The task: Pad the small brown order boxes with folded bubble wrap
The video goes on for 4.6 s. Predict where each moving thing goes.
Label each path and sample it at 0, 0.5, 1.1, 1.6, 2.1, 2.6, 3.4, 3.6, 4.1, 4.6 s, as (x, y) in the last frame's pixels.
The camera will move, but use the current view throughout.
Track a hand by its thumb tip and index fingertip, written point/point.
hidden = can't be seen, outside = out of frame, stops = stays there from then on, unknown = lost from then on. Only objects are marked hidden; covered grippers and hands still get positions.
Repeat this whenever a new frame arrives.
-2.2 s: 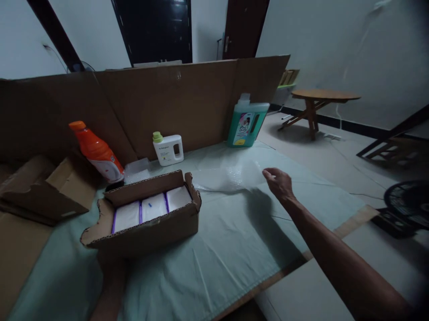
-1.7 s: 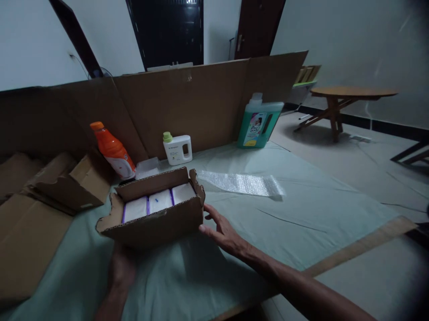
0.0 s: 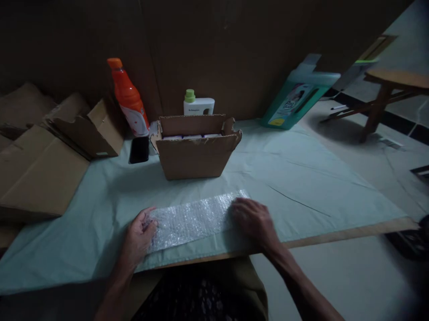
long bubble wrap strip: (196, 220) (209, 209) (186, 212) (185, 210) (183, 210) (183, 212) (189, 214) (181, 214) (183, 219) (190, 212)
left hand: (159, 220)/(155, 209) (161, 212)/(156, 195) (176, 213)/(174, 198) (172, 210)/(174, 195) (166, 211)/(167, 209) (164, 216)/(164, 224) (172, 214)/(174, 208) (158, 215)/(151, 201) (163, 220)/(165, 205) (159, 211)/(164, 212)
right hand: (234, 212)/(231, 209) (252, 201)/(256, 196) (197, 221)/(194, 209) (202, 211)/(198, 208) (203, 212)/(200, 208) (205, 211)/(202, 210) (207, 204)/(211, 204) (204, 205)/(208, 209) (210, 207)/(216, 209) (217, 201)/(221, 199)

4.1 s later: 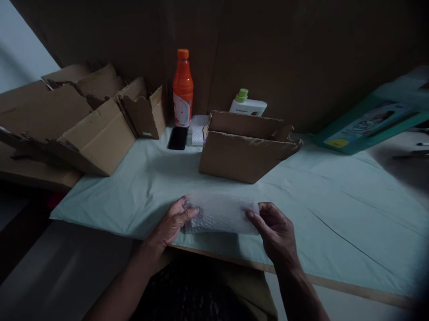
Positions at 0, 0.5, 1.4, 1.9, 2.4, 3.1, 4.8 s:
brown cardboard box with white and purple packs: (243, 148) (243, 148) (243, 148) (243, 148) (243, 148) (243, 148) (130, 144)
long bubble wrap strip: (220, 214) (228, 209) (227, 205) (246, 189) (253, 131) (249, 134) (110, 132)
left hand: (199, 208)/(199, 196) (196, 199)/(197, 202) (209, 202)/(206, 200) (209, 181)/(205, 186) (223, 128)/(225, 125) (230, 131)/(233, 137) unknown
right hand: (248, 211)/(253, 216) (257, 208)/(257, 208) (244, 205)/(247, 205) (278, 193)/(285, 169) (276, 134)/(268, 136) (263, 139)/(251, 143) (151, 164)/(153, 146)

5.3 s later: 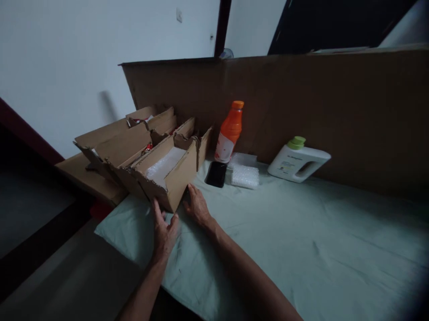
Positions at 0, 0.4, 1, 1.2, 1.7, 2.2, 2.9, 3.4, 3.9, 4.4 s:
folded bubble wrap pad: (245, 177) (245, 177) (245, 177) (245, 177) (245, 177) (245, 177) (245, 177) (249, 169) (241, 164) (243, 158)
left hand: (173, 213)/(154, 198) (184, 238)/(171, 215) (234, 234)/(231, 220) (313, 180)/(305, 167) (257, 142)/(260, 140) (254, 153)/(263, 149) (223, 196)/(230, 195) stops
right hand: (185, 203)/(185, 185) (189, 254)/(187, 237) outside/(250, 313) outside/(248, 320) outside outside (253, 194)/(250, 184) (255, 166)/(254, 163) (237, 169)/(239, 163) (244, 228)/(238, 217)

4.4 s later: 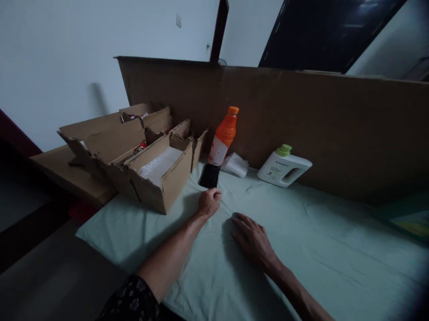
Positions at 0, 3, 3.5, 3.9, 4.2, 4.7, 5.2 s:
long bubble wrap strip: (161, 165) hidden (231, 167) stops
small folded bubble wrap piece: hidden hidden hidden hidden (195, 134) (245, 158) (245, 158)
left hand: (217, 196)/(222, 195) (213, 193)/(210, 192) (213, 197)/(213, 195) stops

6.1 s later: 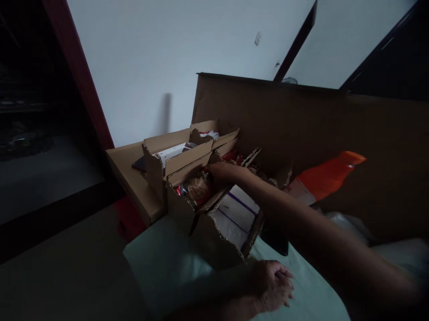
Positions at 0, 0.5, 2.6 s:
left hand: (293, 286)/(293, 278) (294, 290)/(294, 285) (302, 293)/(298, 291)
right hand: (216, 182)/(209, 177) (238, 167)/(232, 163) unknown

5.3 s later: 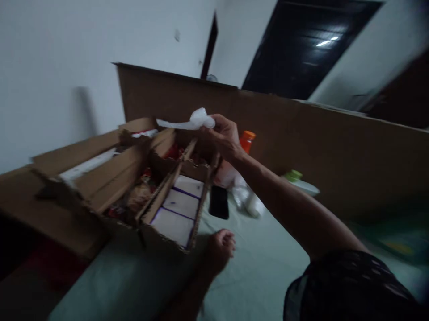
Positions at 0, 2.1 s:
right hand: (205, 122)/(204, 119) (117, 148)/(122, 145)

